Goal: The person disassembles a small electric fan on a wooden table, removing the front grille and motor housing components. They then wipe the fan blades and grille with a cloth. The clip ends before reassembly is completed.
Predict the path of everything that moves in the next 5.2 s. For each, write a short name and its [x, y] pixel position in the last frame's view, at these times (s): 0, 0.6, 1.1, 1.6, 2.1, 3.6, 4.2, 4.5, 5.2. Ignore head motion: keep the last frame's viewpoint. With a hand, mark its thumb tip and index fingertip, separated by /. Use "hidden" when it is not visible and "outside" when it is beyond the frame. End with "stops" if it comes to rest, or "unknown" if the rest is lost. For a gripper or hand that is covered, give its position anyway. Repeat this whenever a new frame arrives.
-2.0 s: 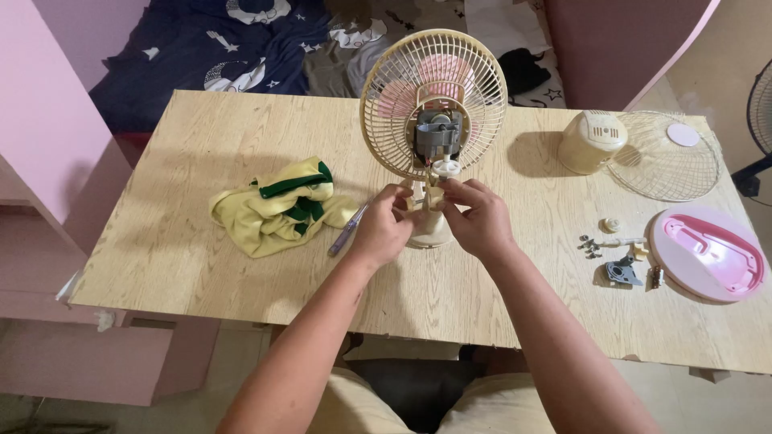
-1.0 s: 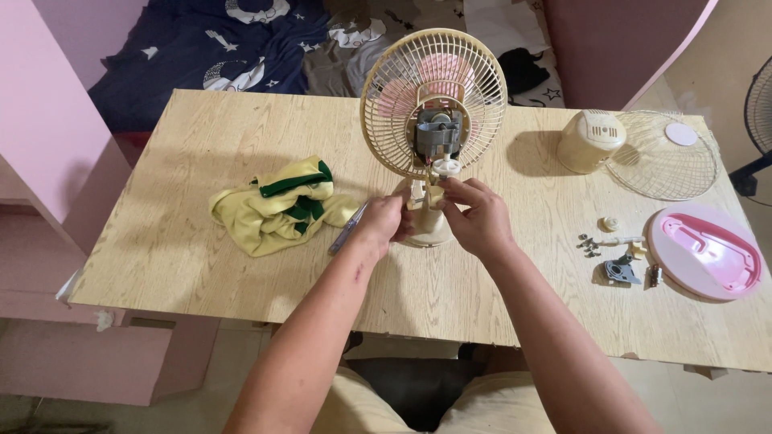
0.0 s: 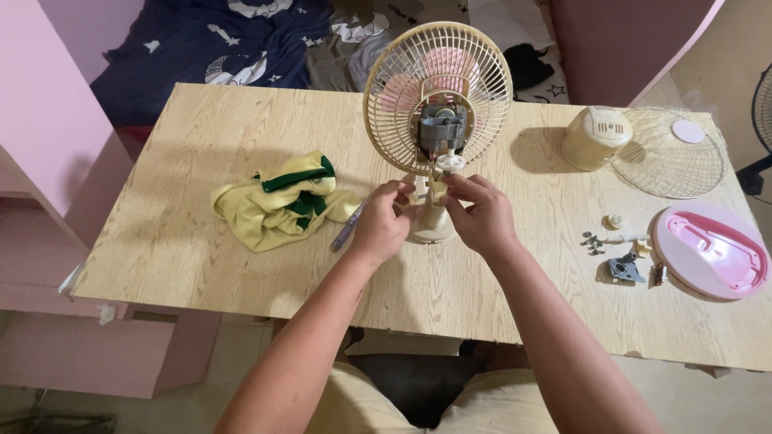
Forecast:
left hand: [414, 206]/[413, 194] [420, 209]/[414, 195] [408, 191]/[415, 207] [404, 190]/[414, 206] [415, 189]/[415, 208] [409, 192]/[420, 205] [407, 194]/[420, 207] [415, 206]/[416, 200] [416, 208]/[418, 197]

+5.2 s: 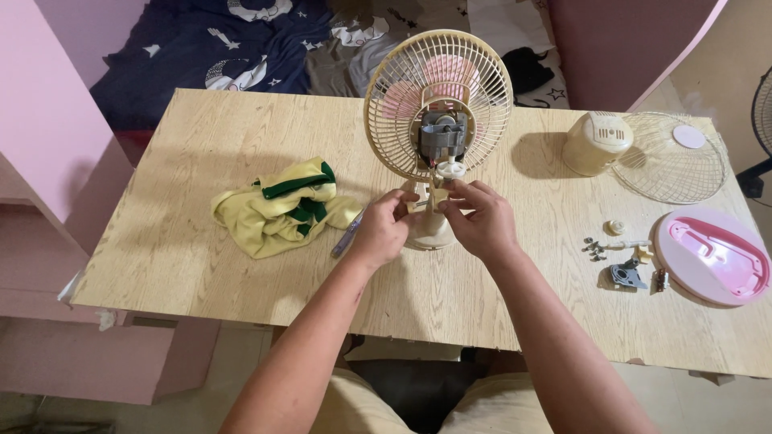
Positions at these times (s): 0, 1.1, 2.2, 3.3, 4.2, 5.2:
small cream electric fan: [439, 141] [440, 141] [438, 178] stops
cream knob with metal bolt: [404, 207] [404, 203] hidden [462, 284] [566, 222] [597, 205]
left hand: [416, 213]/[418, 202] [423, 201]/[418, 195] [418, 220]/[425, 201] [457, 291]/[457, 269] [545, 228]/[539, 224] [506, 285]/[517, 271]
right hand: [444, 204]/[443, 184] [443, 204]/[443, 186] [449, 199]/[451, 180] [471, 301]/[474, 297] [532, 289]/[541, 269] [539, 288]/[551, 266]

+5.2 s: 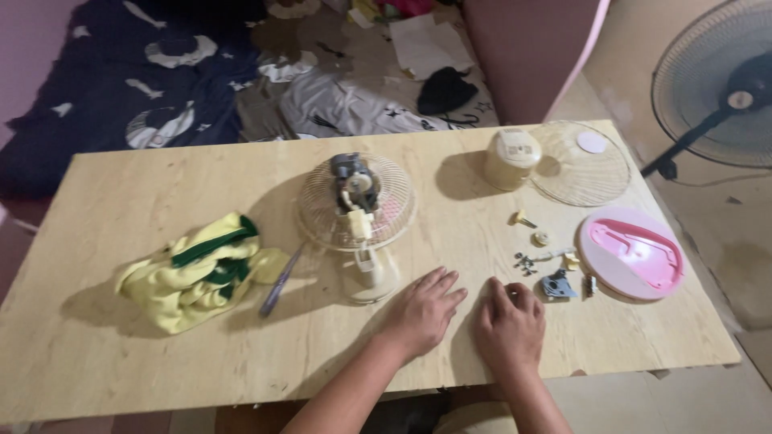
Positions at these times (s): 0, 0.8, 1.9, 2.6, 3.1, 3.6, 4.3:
small cream electric fan: [358, 217] [358, 217] [349, 218] [373, 201] [390, 205] [391, 200] [387, 198]
left hand: [453, 307]/[463, 291] [388, 308]/[356, 274] [337, 243]/[336, 243] [332, 191]/[360, 168] [364, 214]/[310, 183] [413, 225]/[323, 160] [401, 224]/[335, 143]
right hand: [486, 304]/[495, 280] [395, 288]/[404, 248] [416, 247]/[430, 207] [411, 235]/[421, 196] [416, 241]/[439, 210] [404, 252]/[429, 225] [389, 269]/[407, 218]

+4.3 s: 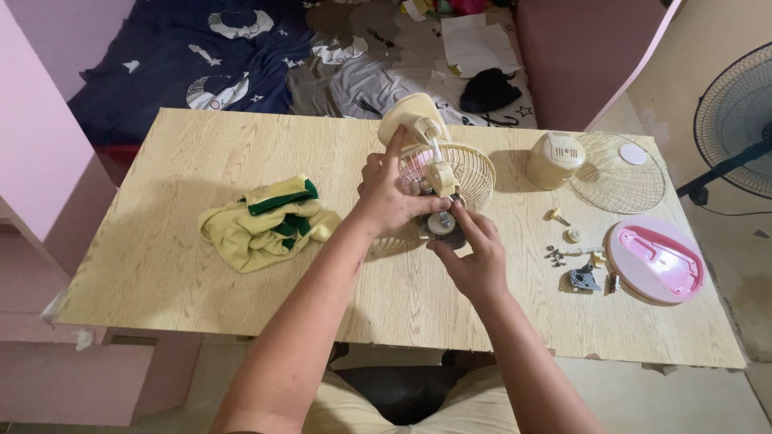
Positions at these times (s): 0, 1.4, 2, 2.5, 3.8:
left hand: [449, 206]/[397, 126] [447, 212]/[422, 200] [446, 214]/[423, 199] [450, 219]/[428, 208] [341, 256]/[325, 247]
right hand: [430, 246]/[455, 202] [429, 243]/[462, 211] [466, 219]/[477, 205] [460, 212]/[488, 204] [465, 212]/[471, 215]

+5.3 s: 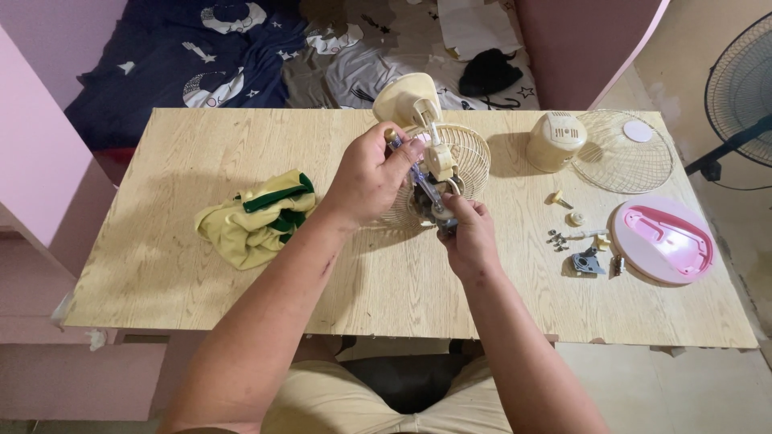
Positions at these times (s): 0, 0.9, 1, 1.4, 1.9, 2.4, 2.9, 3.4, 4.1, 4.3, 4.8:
small cream electric fan: [435, 166] [443, 167] [446, 168] [454, 176] [445, 165] stops
screwdriver with clear purple handle: [416, 172] [428, 167] [432, 169] [435, 178] [431, 170] [431, 170] [433, 172] [430, 169] [430, 169] [429, 173] [431, 167]
left hand: [421, 143]/[415, 154] [443, 148]/[430, 134] [448, 152]/[444, 138] [457, 163]/[438, 160] [426, 155]/[448, 117] [433, 151]/[450, 108] [441, 155]/[455, 107] [435, 155]/[452, 108] [430, 159]/[449, 126] [442, 155]/[444, 118] [439, 163]/[439, 129]

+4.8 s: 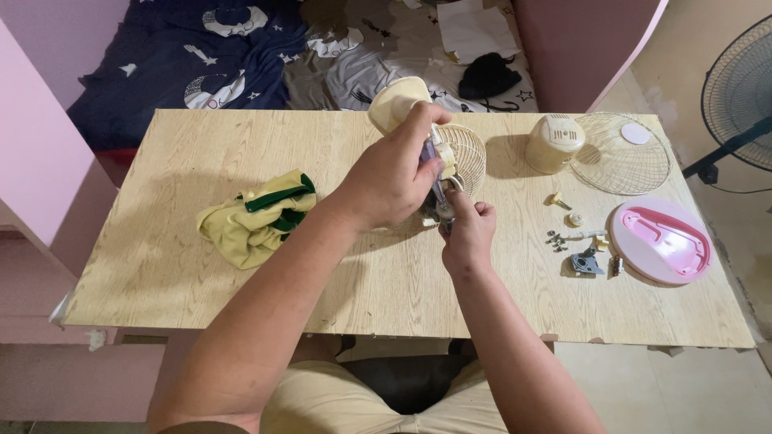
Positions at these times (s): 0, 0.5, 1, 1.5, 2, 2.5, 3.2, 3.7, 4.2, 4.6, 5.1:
small cream electric fan: [448, 166] [448, 168] [449, 169] [448, 168] [448, 167] [448, 167] [450, 171] [446, 166] [446, 165] [441, 166] [432, 165]
screwdriver with clear purple handle: [432, 166] [433, 169] [435, 167] [436, 167] [433, 165] [432, 165] [432, 167] [432, 165] [429, 168] [425, 172] [370, 200]
left hand: [440, 164]/[440, 130] [441, 163]/[444, 129] [444, 164]/[450, 128] [443, 166]/[445, 131] [442, 165]/[445, 131] [441, 166]/[443, 133] [446, 167]/[442, 130] [435, 167]/[440, 129] [436, 161]/[436, 133] [431, 158]/[431, 131] [364, 200]/[360, 193]

